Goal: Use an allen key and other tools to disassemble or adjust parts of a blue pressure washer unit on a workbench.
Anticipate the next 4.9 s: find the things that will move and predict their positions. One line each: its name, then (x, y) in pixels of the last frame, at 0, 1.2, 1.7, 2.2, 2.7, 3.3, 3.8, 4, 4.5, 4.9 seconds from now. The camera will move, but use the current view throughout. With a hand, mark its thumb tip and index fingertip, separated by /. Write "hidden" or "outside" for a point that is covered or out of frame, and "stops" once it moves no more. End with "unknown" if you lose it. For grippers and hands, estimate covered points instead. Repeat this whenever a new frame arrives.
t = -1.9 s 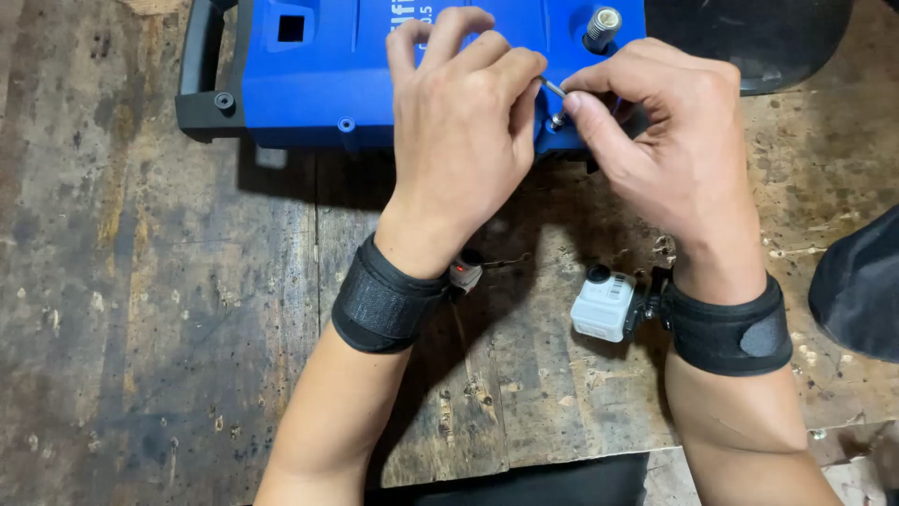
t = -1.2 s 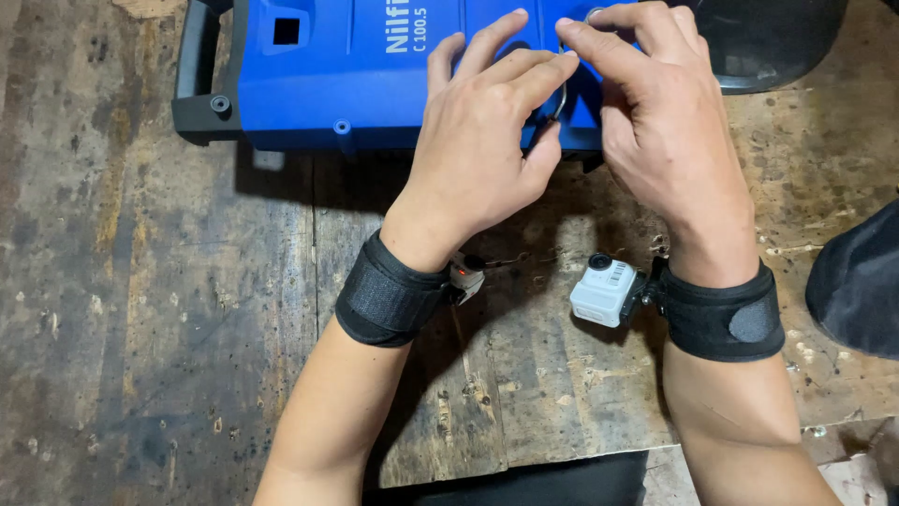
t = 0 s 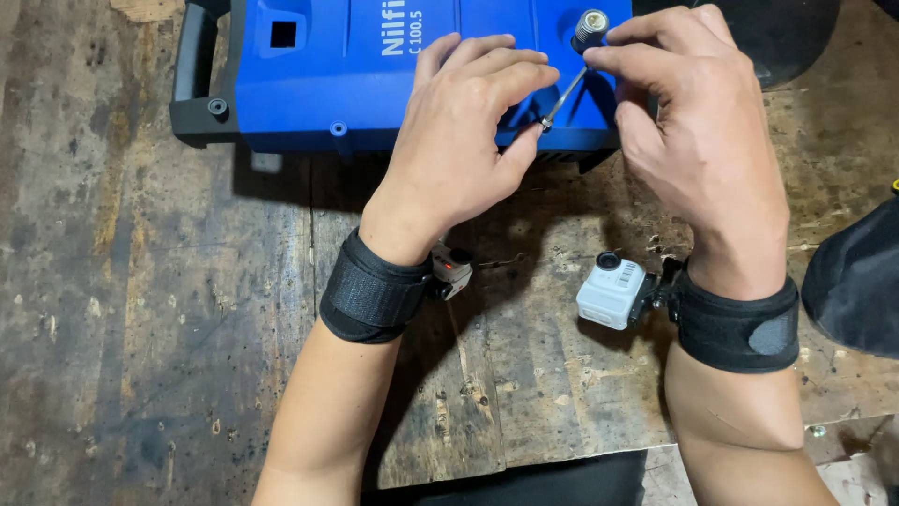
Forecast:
silver L-shaped allen key: (567, 93) (576, 140) (537, 152) (527, 143) (526, 97) (532, 83) (537, 83) (536, 81) (555, 84) (551, 82)
left hand: (526, 128)/(551, 77) (521, 127)/(543, 79) (516, 125)/(526, 76) (537, 182)/(520, 113) (511, 94)/(468, 60) (519, 71)/(483, 52) (521, 74)/(502, 53) (499, 78)/(510, 51) (538, 110)/(548, 66) (534, 113)/(546, 64)
right hand: (645, 101)/(600, 61) (631, 200)/(602, 158) (538, 179)/(513, 142) (536, 146)/(541, 115) (592, 106)/(553, 79) (596, 104)/(559, 80) (595, 107)/(560, 72) (596, 104)/(558, 72) (587, 106)/(542, 56) (576, 107)/(559, 83)

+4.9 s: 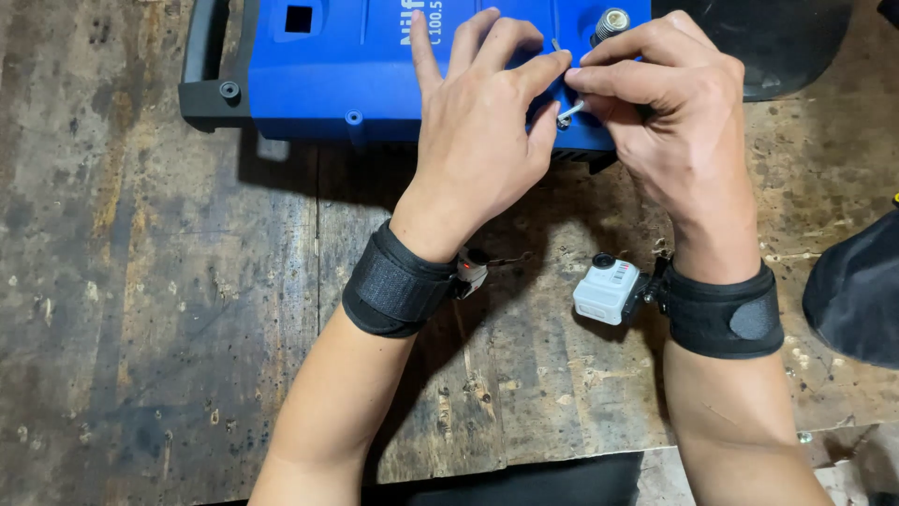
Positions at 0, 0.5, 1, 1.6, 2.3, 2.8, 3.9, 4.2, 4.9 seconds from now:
silver L-shaped allen key: (569, 76) (601, 95) (589, 99) (589, 104) (585, 127) (559, 137) stops
left hand: (550, 107)/(565, 59) (548, 113)/(561, 68) (550, 111)/(562, 74) (570, 113)/(563, 106) (558, 115)/(557, 101) (549, 122)/(549, 109) stops
right hand: (593, 102)/(578, 76) (620, 101)/(621, 92) (609, 110)/(610, 100) (601, 118)/(608, 87) (630, 180)/(610, 144) (553, 192)/(551, 154) (562, 188)/(561, 149) stops

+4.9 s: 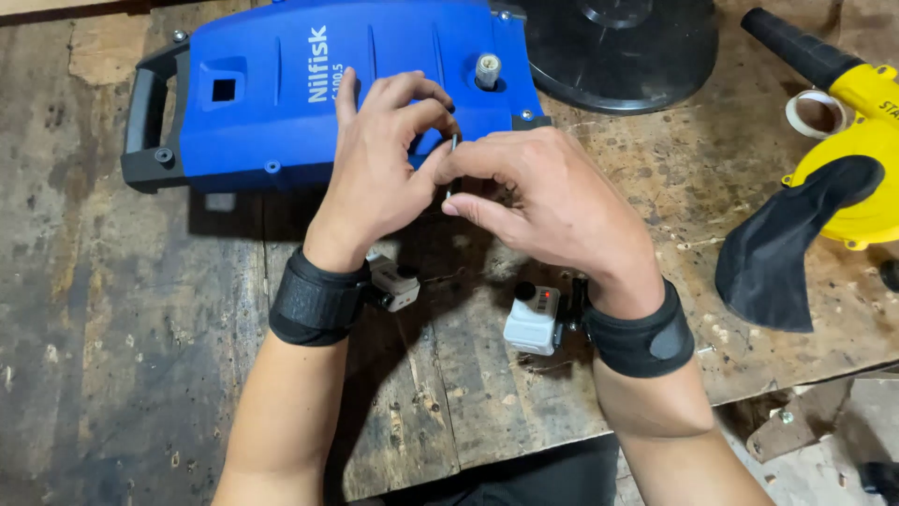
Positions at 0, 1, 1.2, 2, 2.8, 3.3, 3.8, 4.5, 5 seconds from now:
silver L-shaped allen key: (451, 163) (438, 166) (430, 175) (430, 173) (436, 155) (429, 154) (427, 153) (441, 124) (451, 111)
left hand: (451, 152)/(448, 140) (450, 157)/(442, 143) (446, 162)/(445, 143) (459, 214)/(457, 152) (439, 174)/(453, 128) (432, 170)/(448, 130) (432, 167)/(445, 127) (441, 122)/(395, 95) (448, 119)/(438, 111)
right hand: (448, 206)/(441, 176) (427, 205)/(425, 169) (416, 196)/(436, 154) (446, 175)/(449, 149) (446, 155)/(451, 140) (442, 158)/(442, 142) (440, 157)/(443, 140) (483, 157)/(459, 91) (479, 151)/(453, 89)

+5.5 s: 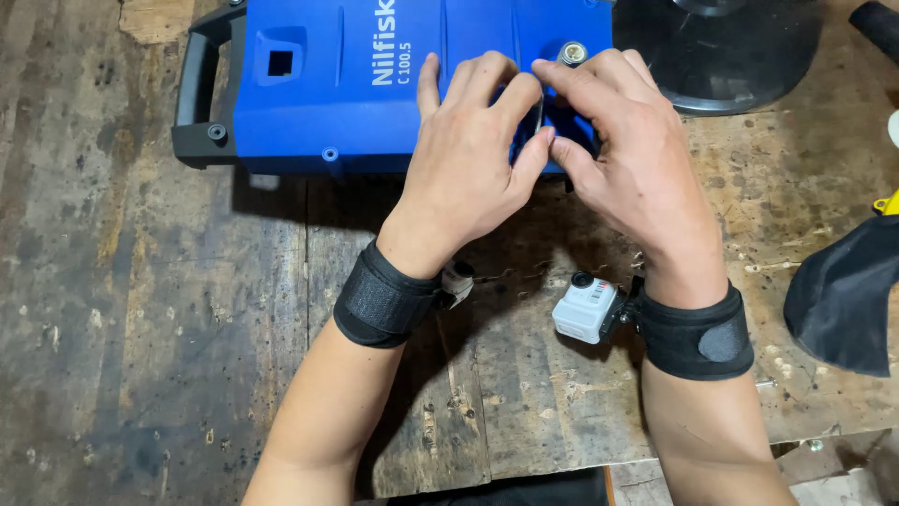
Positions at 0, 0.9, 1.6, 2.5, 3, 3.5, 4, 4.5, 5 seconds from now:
silver L-shaped allen key: (541, 110) (563, 163) (525, 168) (504, 130) (513, 106) (544, 107) (560, 125) (555, 153) (511, 169)
left hand: (549, 134)/(534, 100) (529, 112)/(511, 108) (539, 233)/(546, 103) (482, 127)/(477, 76) (501, 99)/(488, 90) (552, 142)/(537, 95) (542, 176)/(556, 106) (511, 160)/(539, 95) (498, 236)/(527, 108)
right hand: (551, 144)/(545, 73) (603, 201)/(614, 197) (509, 209)/(556, 114) (531, 191)/(549, 129) (532, 186)/(543, 90) (555, 166)/(553, 84) (579, 142)/(581, 97) (590, 202)/(571, 163) (498, 206)/(545, 95)

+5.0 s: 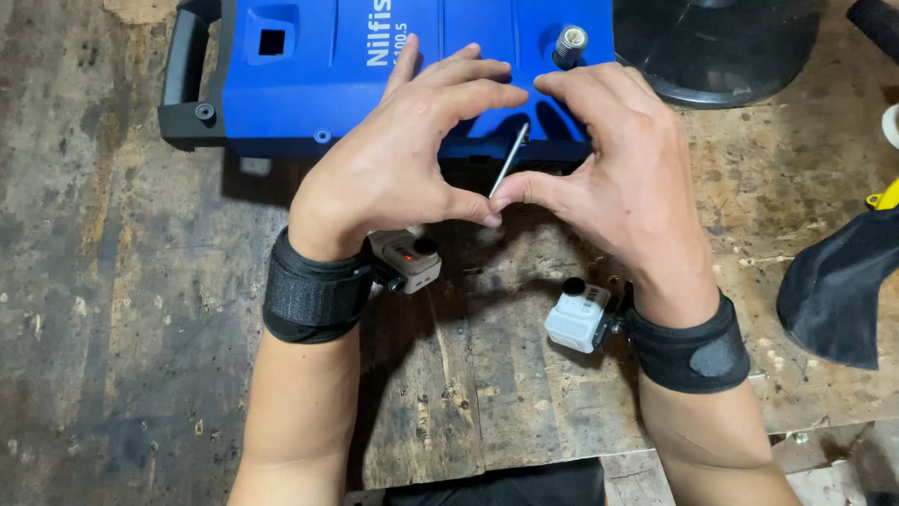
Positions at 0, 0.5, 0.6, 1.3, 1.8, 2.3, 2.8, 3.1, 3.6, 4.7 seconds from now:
silver L-shaped allen key: (508, 162) (508, 160) (509, 161) (502, 101) (521, 91) (533, 99) (537, 96) (538, 100) (547, 117) (537, 188)
left hand: (494, 230)/(525, 98) (502, 231)/(524, 106) (501, 226)/(526, 116) (481, 82)/(449, 54) (510, 74)/(461, 72) (525, 86)/(467, 81) (529, 89)/(472, 84) (530, 90)/(470, 85) (528, 103)/(474, 85) (515, 106)/(465, 88)
right hand: (495, 199)/(545, 83) (493, 186)/(550, 98) (496, 180)/(551, 98) (559, 126)/(562, 99) (542, 118)/(515, 62) (543, 129)/(518, 65) (537, 133)/(532, 74) (532, 129)/(534, 74) (550, 140)/(559, 97) (558, 175)/(551, 143)

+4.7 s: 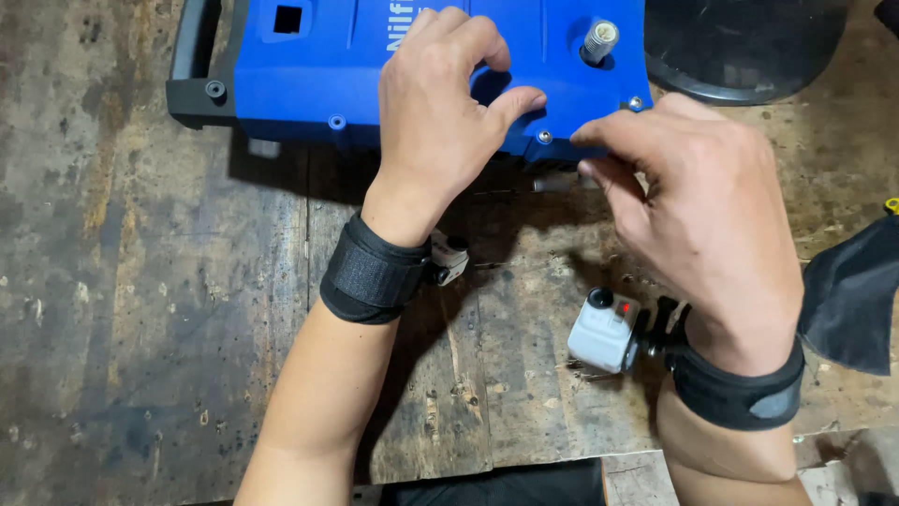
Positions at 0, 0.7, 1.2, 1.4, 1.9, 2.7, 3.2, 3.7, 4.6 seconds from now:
silver L-shaped allen key: (565, 180) (507, 326) (532, 285) (544, 265) (579, 208) (582, 117) (582, 106) (582, 112) (582, 125)
left hand: (540, 95)/(491, 74) (543, 92)/(493, 67) (543, 92)/(493, 68) (544, 95)/(496, 69) (546, 98)/(503, 77) (546, 96)/(540, 92) (557, 123)/(546, 109) (552, 121)/(543, 114) (546, 133)/(547, 125)
right hand: (586, 168)/(583, 134) (552, 314)/(517, 303) (515, 350)/(519, 335) (519, 344)/(527, 329) (663, 243)/(602, 184) (606, 120)/(608, 103) (622, 109)/(618, 106) (615, 121)/(616, 111) (612, 142)/(613, 128)

